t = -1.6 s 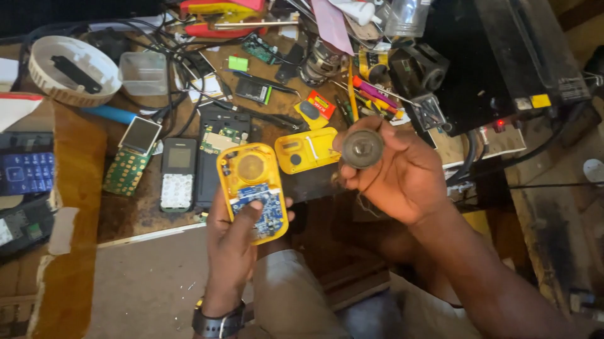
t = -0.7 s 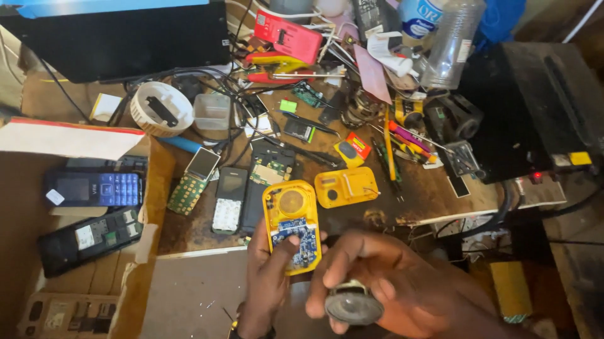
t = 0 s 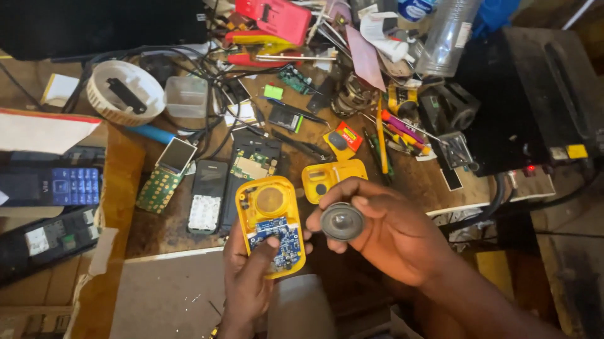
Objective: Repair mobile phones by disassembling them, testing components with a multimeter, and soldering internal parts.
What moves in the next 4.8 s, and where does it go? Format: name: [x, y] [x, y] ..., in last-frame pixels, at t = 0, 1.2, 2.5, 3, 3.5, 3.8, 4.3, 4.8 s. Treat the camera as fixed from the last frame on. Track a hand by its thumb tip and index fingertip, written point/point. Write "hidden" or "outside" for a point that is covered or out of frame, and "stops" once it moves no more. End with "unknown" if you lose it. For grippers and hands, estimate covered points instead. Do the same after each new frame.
yellow radio casing with keypad and blue circuit board: [270, 226] [272, 229] [275, 224] [280, 221] [283, 225] [281, 224] stops
small round speaker: [342, 222] hidden [387, 191] stops
yellow toothbrush: [381, 137] [381, 137] [381, 137] [381, 137] [385, 130] [407, 130] [348, 198] [295, 225]
left hand: [275, 237]/[271, 206] [275, 237]/[272, 205] [280, 233]/[272, 200] [286, 232]/[280, 204] [289, 234]/[282, 205] [286, 234]/[281, 204] [277, 226]/[278, 195] [277, 227]/[280, 195]
right hand: [358, 203]/[327, 205] outside [377, 195]/[377, 181] [397, 153]/[396, 152] [390, 146]/[391, 135] [416, 144]/[415, 139] [379, 194]/[383, 188] [347, 225]/[323, 195]

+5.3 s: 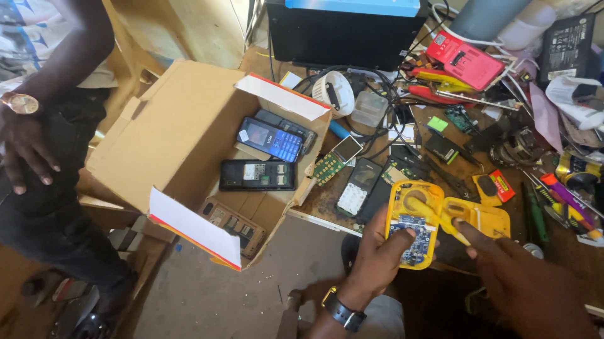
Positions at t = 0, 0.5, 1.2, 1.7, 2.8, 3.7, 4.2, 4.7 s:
yellow radio casing with keypad and blue circuit board: [412, 224] [413, 227] [410, 227] [415, 228] [404, 219] stops
yellow toothbrush: [451, 229] [450, 222] [455, 221] [465, 227] [445, 222] [448, 223] [432, 226] [440, 226]
left hand: [415, 230]/[419, 208] [413, 232]/[419, 210] [413, 235]/[414, 213] [415, 235]/[417, 210] [406, 228]/[402, 194] [405, 231]/[402, 197] [398, 227]/[397, 194] [398, 229]/[401, 197]
right hand: [476, 262]/[461, 221] [486, 273]/[461, 221] [476, 272]/[457, 229] [485, 277]/[467, 231] [460, 268]/[447, 221] [465, 260]/[453, 221] [446, 269]/[428, 227] [446, 269]/[430, 224]

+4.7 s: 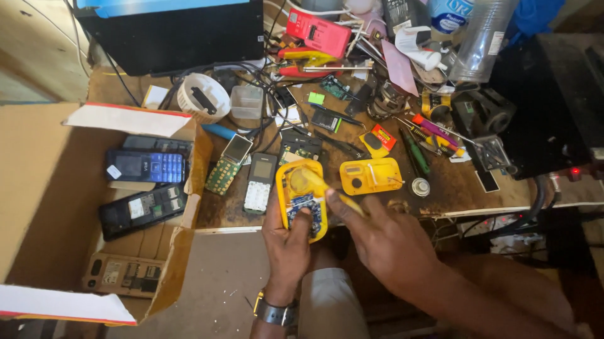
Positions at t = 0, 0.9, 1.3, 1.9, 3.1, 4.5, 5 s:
yellow toothbrush: [336, 195] [328, 193] [343, 197] [338, 190] [338, 193] [359, 194] [347, 197]
left hand: [303, 212]/[297, 180] [301, 209]/[292, 181] [308, 213]/[310, 189] [301, 210]/[296, 180] [306, 209]/[296, 178] [313, 214]/[307, 188] [310, 211]/[299, 182]
right hand: [354, 230]/[329, 196] [366, 232]/[334, 196] [370, 227]/[346, 197] [354, 225]/[334, 193] [366, 225]/[341, 197] [380, 214]/[354, 191] [380, 223]/[351, 196]

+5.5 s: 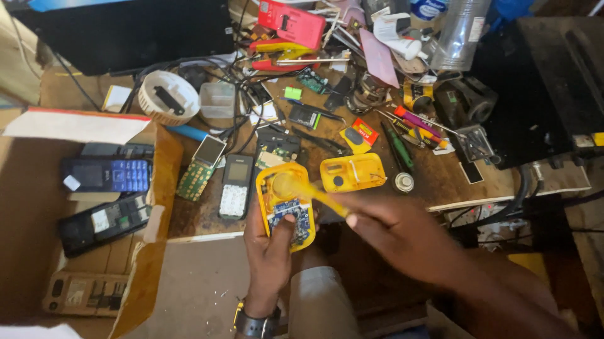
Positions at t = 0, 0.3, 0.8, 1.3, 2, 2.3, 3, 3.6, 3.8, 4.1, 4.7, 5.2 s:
yellow radio casing with keypad and blue circuit board: [286, 207] [281, 214] [291, 214] [297, 214] [307, 209] [307, 208] [281, 218] [287, 223] [286, 228] [288, 227] [288, 228] [300, 235]
yellow toothbrush: [332, 203] [334, 215] [344, 211] [366, 189] [351, 185] [349, 188] [321, 196] [330, 198] [330, 210] [335, 196] [352, 197] [333, 222]
left hand: [290, 213]/[280, 182] [284, 217]/[288, 193] [292, 218]/[293, 195] [301, 219]/[298, 192] [308, 217]/[281, 192] [301, 222]/[295, 206] [247, 211]/[293, 181] [250, 209]/[303, 188] [252, 211]/[303, 190] [255, 211]/[307, 190] [252, 218]/[311, 194] [267, 218]/[324, 203]
right hand: [355, 223]/[334, 193] [347, 219]/[324, 199] [354, 221]/[331, 196] [354, 204]/[347, 195] [329, 200]/[328, 197] [319, 211]/[328, 202] [332, 206]/[311, 197] [338, 213]/[340, 208] [341, 214]/[343, 208] [347, 207]/[352, 202] [362, 212]/[353, 190] [360, 238]/[337, 230]

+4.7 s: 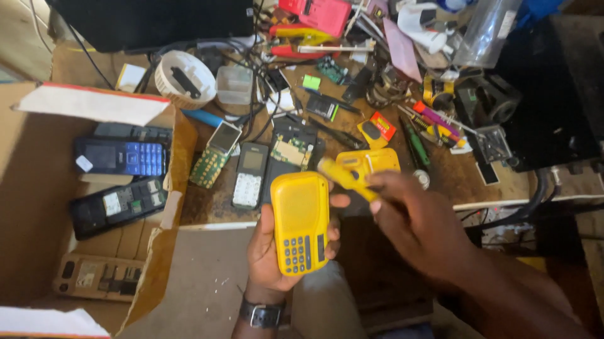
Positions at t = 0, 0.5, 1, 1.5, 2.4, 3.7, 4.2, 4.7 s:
yellow radio casing with keypad and blue circuit board: [301, 223] [313, 230] [318, 231] [317, 232] [319, 232] [309, 233] [308, 230] [318, 235]
yellow toothbrush: [368, 194] [348, 218] [338, 228] [346, 221] [351, 228] [378, 200] [357, 221] [355, 229]
left hand: [266, 211]/[325, 189] [281, 212]/[338, 199] [287, 213]/[341, 208] [286, 212]/[343, 206] [287, 212]/[346, 206] [276, 214]/[341, 203] [276, 216]/[340, 205] [292, 216]/[348, 214]
right hand: [377, 210]/[369, 187] [375, 236]/[351, 227] [373, 249]/[344, 235] [374, 239]/[349, 231] [380, 240]/[356, 233] [397, 213]/[384, 198] [380, 231]/[361, 221] [388, 236]/[363, 232]

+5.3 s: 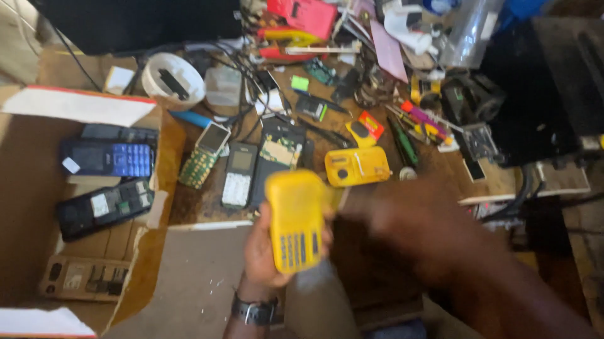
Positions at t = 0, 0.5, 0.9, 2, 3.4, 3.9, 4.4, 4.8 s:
yellow radio casing with keypad and blue circuit board: [296, 221] [314, 197] [315, 212] [313, 208] [312, 200] [303, 201] stops
yellow toothbrush: [336, 200] [365, 169] [362, 170] [350, 199] [347, 190] [369, 179] [368, 188] [363, 191]
left hand: [265, 207]/[320, 195] [329, 222]/[287, 171] [276, 202]/[318, 184] [286, 200]/[317, 196] [280, 198]/[299, 171] [270, 198]/[295, 169] stops
right hand: [383, 213]/[377, 213] [340, 194]/[341, 181] [344, 185]/[334, 164] [360, 220]/[367, 210] [354, 212]/[356, 207] [375, 189]/[374, 185] [372, 198]/[371, 188] [369, 202]/[367, 193]

